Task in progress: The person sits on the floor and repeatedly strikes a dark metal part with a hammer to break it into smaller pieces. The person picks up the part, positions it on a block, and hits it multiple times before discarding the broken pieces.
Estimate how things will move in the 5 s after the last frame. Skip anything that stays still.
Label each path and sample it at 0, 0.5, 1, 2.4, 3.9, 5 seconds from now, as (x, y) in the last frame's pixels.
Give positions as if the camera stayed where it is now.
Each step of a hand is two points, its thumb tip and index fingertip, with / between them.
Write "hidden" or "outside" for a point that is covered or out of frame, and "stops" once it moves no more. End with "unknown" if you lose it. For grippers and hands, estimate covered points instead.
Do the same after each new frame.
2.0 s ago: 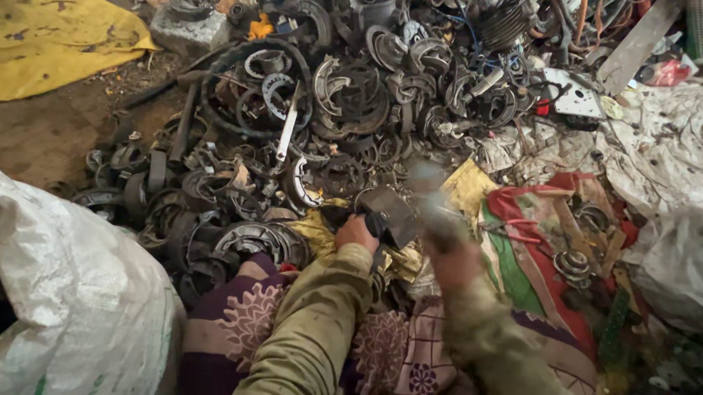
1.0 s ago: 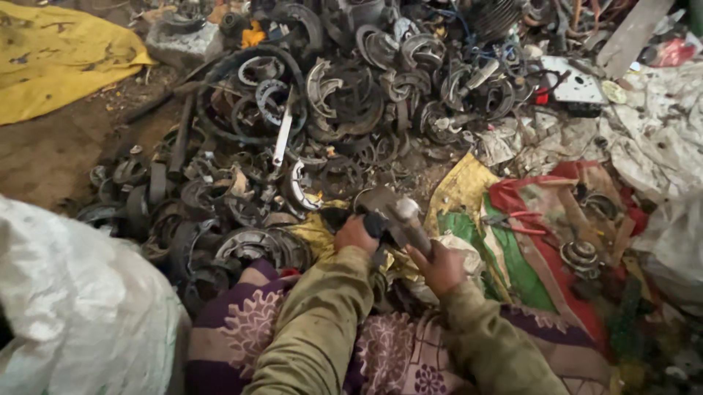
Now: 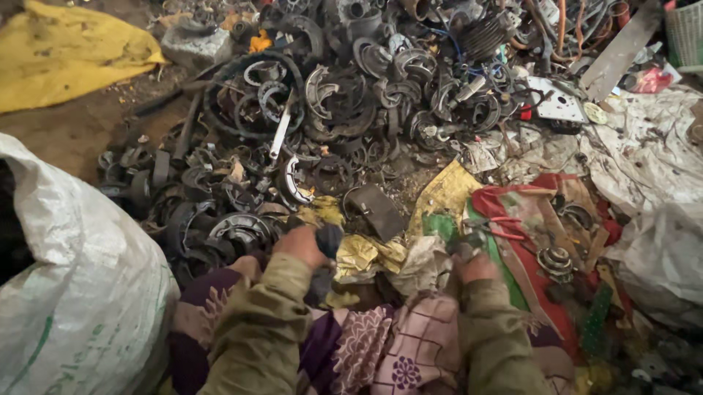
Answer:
hammer with wooden handle: (466, 250) (421, 249) stops
black rag: (327, 241) (370, 254) (375, 258) (374, 264) (372, 257) (378, 261)
dark curved metal piece: hidden hidden hidden hidden (421, 262) (428, 242)
left hand: (332, 264)/(320, 242) (363, 249)/(358, 249) (369, 252)/(361, 252) (363, 257)/(359, 253) (366, 275)/(360, 254) (367, 278)/(360, 258)
right hand: (456, 255)/(474, 259) (376, 237)/(362, 208) (408, 251)/(408, 247) (377, 194)/(395, 169) (409, 274)/(414, 267) (421, 246)/(436, 236)

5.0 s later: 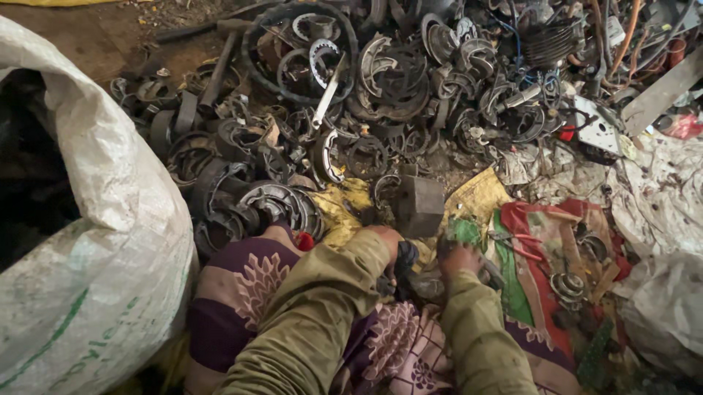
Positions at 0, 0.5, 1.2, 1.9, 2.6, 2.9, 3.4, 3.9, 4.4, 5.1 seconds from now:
black rag: (403, 260) (408, 256) (408, 258) (407, 259) (400, 262) (396, 257) (422, 237) (434, 252) (428, 262) (415, 258)
curved metal brake shoe: (384, 190) (384, 190) (379, 188) (509, 173) (504, 253) (486, 241) (474, 261) (460, 263) stops
left hand: (391, 276)/(383, 253) (391, 246)/(388, 243) (397, 243)/(393, 242) (393, 253)/(389, 248) (387, 278)/(378, 251) (399, 275)/(394, 245) (425, 266)/(431, 214) (433, 252)/(443, 204) (418, 293)/(434, 235) (414, 268)/(419, 242)
right hand: (442, 248)/(458, 241) (440, 194)/(438, 180) (373, 191)/(385, 180) (498, 178)/(488, 167) (527, 253)/(505, 239) (494, 258)/(485, 240) (461, 269)/(470, 254) (447, 271)/(444, 257) (445, 272)/(443, 256) (462, 283)/(474, 233)

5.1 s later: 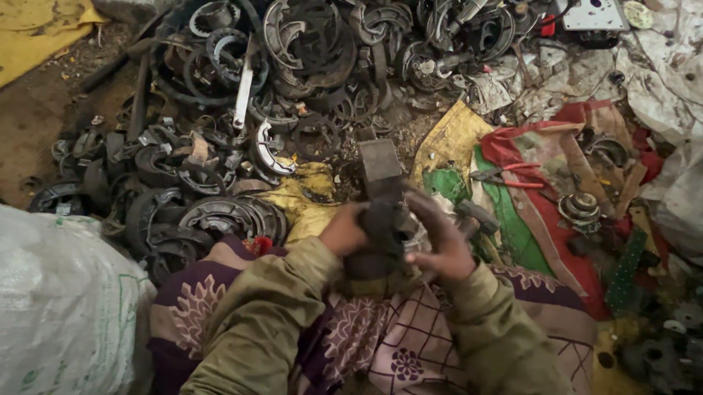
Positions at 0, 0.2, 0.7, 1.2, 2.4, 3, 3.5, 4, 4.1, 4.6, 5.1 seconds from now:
hammer with wooden handle: (471, 224) (471, 224) (471, 224) (471, 224) (471, 224) (473, 223) (464, 213) (453, 175) (405, 181) (389, 188) (391, 186)
black rag: (379, 232) (380, 237) (396, 225) (389, 236) (351, 179) (354, 174) stops
curved metal brake shoe: (408, 228) (405, 226) (426, 209) (412, 227) (365, 171) hidden hidden hidden hidden hidden hidden
left hand: (379, 242)/(381, 213) (385, 252)/(392, 223) (386, 246)/(385, 197) (386, 268)/(390, 200) (355, 188)/(342, 165) (357, 190)/(346, 162) (358, 186)/(351, 169) (359, 170)/(350, 171) (359, 176)/(350, 172) (357, 186)/(347, 170) (357, 186)/(347, 167)
right hand: (405, 254)/(410, 196) (382, 257)/(385, 209) (415, 222)/(412, 210) (396, 247)/(393, 225) (458, 227)/(471, 212) (447, 238)/(481, 225) (461, 210)/(460, 209) (420, 204)/(439, 186) (398, 215)/(417, 204) (385, 218)/(403, 212) (385, 218)/(402, 213)

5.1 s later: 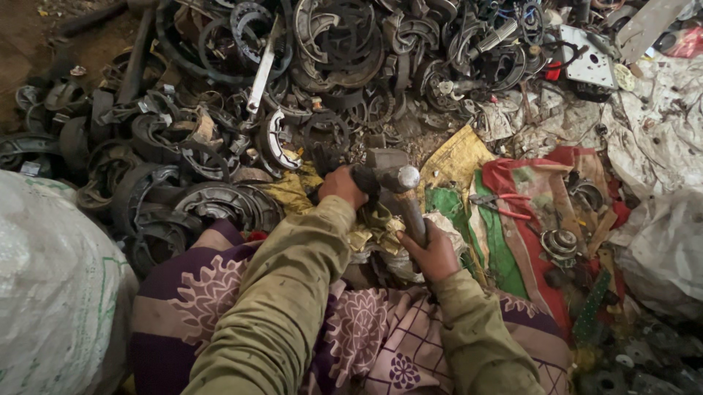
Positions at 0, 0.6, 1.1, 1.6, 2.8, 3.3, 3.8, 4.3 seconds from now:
hammer with wooden handle: (408, 203) (416, 195) (496, 217) (584, 273) (520, 217) (609, 192) (496, 153) (509, 195)
left hand: (367, 196)/(358, 175) (367, 193)/(359, 175) (371, 187)/(362, 176) (370, 189)/(359, 176) (372, 182)/(358, 174) stops
right hand: (399, 235)/(413, 231) (406, 232)/(423, 223) (450, 234)/(463, 226) (516, 239)/(533, 233) (495, 194)/(486, 196) (485, 176)/(490, 174) (459, 150)/(472, 148) (469, 175)/(475, 180)

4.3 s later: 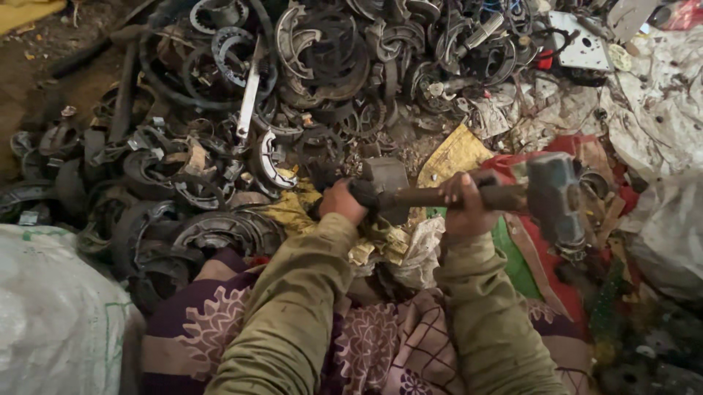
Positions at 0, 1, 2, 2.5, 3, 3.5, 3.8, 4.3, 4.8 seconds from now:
hammer with wooden handle: (507, 199) (653, 149) (447, 193) (449, 195) (417, 199) (469, 208) (449, 198) (413, 193) (564, 205)
right hand: (465, 179)/(471, 185) (466, 172)/(476, 172) (432, 223)/(445, 220) (440, 226)/(447, 227) (415, 223)/(425, 228) (420, 223)/(435, 222) (438, 222)/(449, 231) (428, 222)/(437, 233) (441, 220)/(449, 228)

